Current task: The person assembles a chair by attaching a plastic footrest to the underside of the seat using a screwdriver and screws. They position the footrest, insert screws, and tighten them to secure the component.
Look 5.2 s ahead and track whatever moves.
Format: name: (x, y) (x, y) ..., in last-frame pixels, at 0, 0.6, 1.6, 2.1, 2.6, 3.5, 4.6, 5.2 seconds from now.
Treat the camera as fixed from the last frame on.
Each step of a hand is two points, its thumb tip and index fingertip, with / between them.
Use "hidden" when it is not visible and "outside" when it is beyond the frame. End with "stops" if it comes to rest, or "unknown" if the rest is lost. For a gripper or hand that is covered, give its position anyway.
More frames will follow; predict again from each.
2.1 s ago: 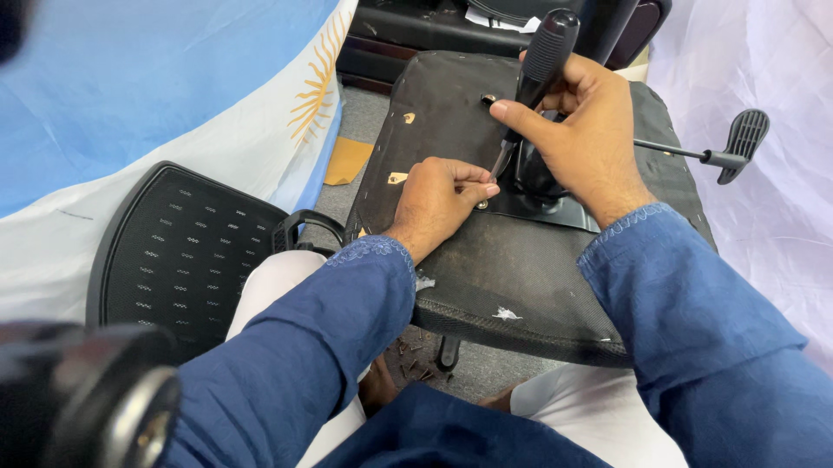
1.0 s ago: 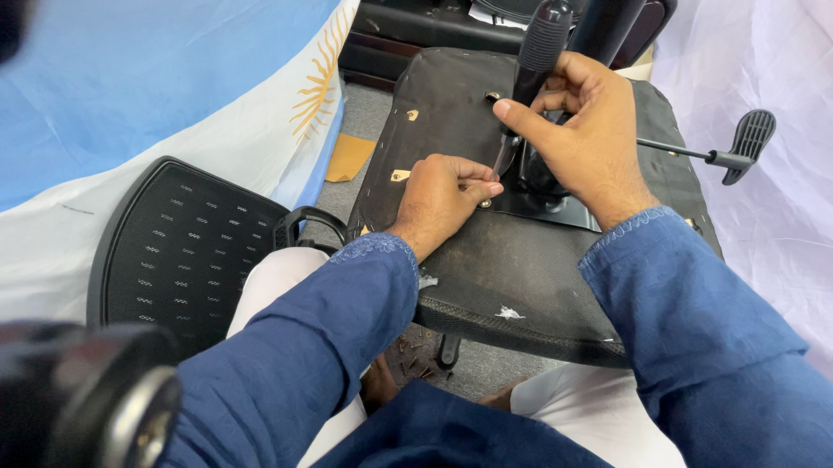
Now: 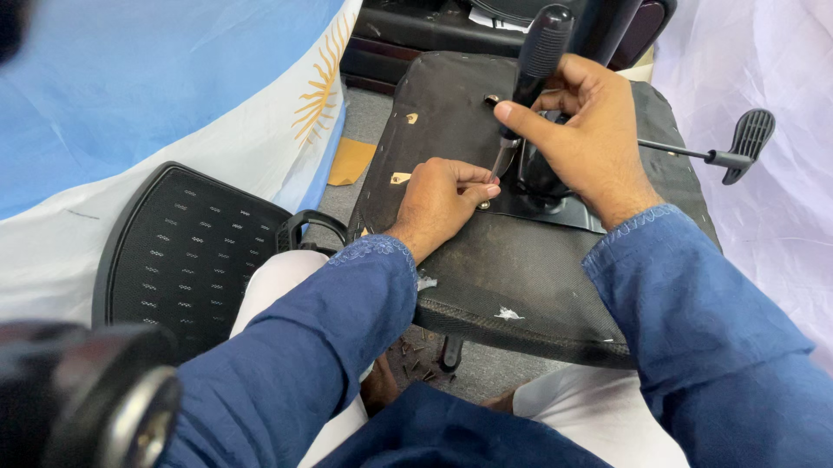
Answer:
right hand: (502, 111)/(511, 79) (503, 108)/(518, 81) (517, 103)/(533, 55) (515, 108)/(525, 66) (515, 108)/(521, 68) (502, 117)/(516, 85) (506, 104)/(527, 90) (524, 101)/(535, 52)

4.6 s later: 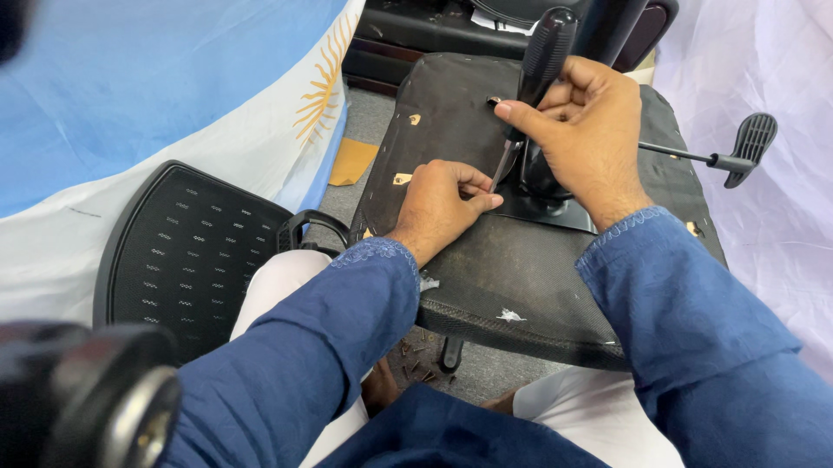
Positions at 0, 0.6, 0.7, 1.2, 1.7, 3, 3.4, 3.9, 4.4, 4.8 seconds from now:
left hand: (497, 202)/(488, 187) (496, 196)/(488, 178) (496, 190)/(491, 175) (499, 189)/(491, 173) (498, 194)/(486, 185) (500, 190)/(496, 180) stops
right hand: (504, 106)/(526, 93) (522, 103)/(534, 54) (517, 100)/(528, 56) (524, 110)/(535, 56) (512, 106)/(526, 47) (507, 113)/(517, 70) (508, 113)/(516, 69) (524, 110)/(529, 56) (515, 114)/(523, 85) (503, 114)/(524, 91)

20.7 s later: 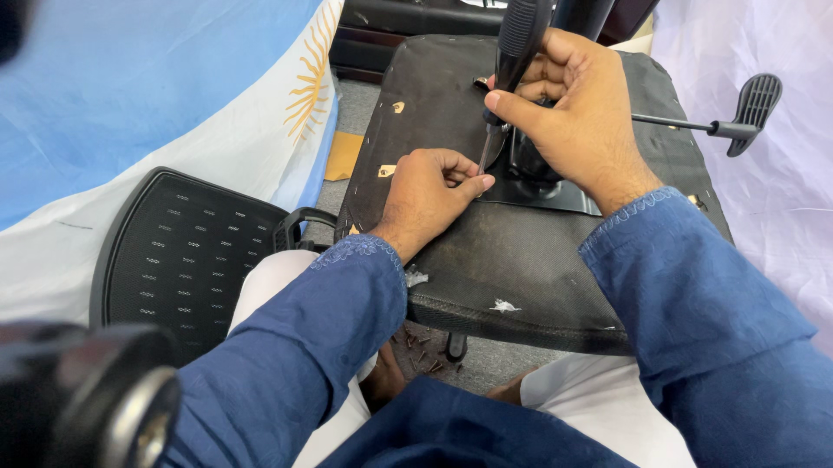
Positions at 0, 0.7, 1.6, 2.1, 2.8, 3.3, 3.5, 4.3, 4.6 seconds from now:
right hand: (492, 97)/(500, 63) (491, 95)/(495, 46) (497, 94)/(501, 30) (484, 99)/(494, 72) (484, 97)/(494, 74) (484, 96)/(495, 50) (482, 100)/(497, 65) (498, 92)/(503, 25) (480, 96)/(492, 39)

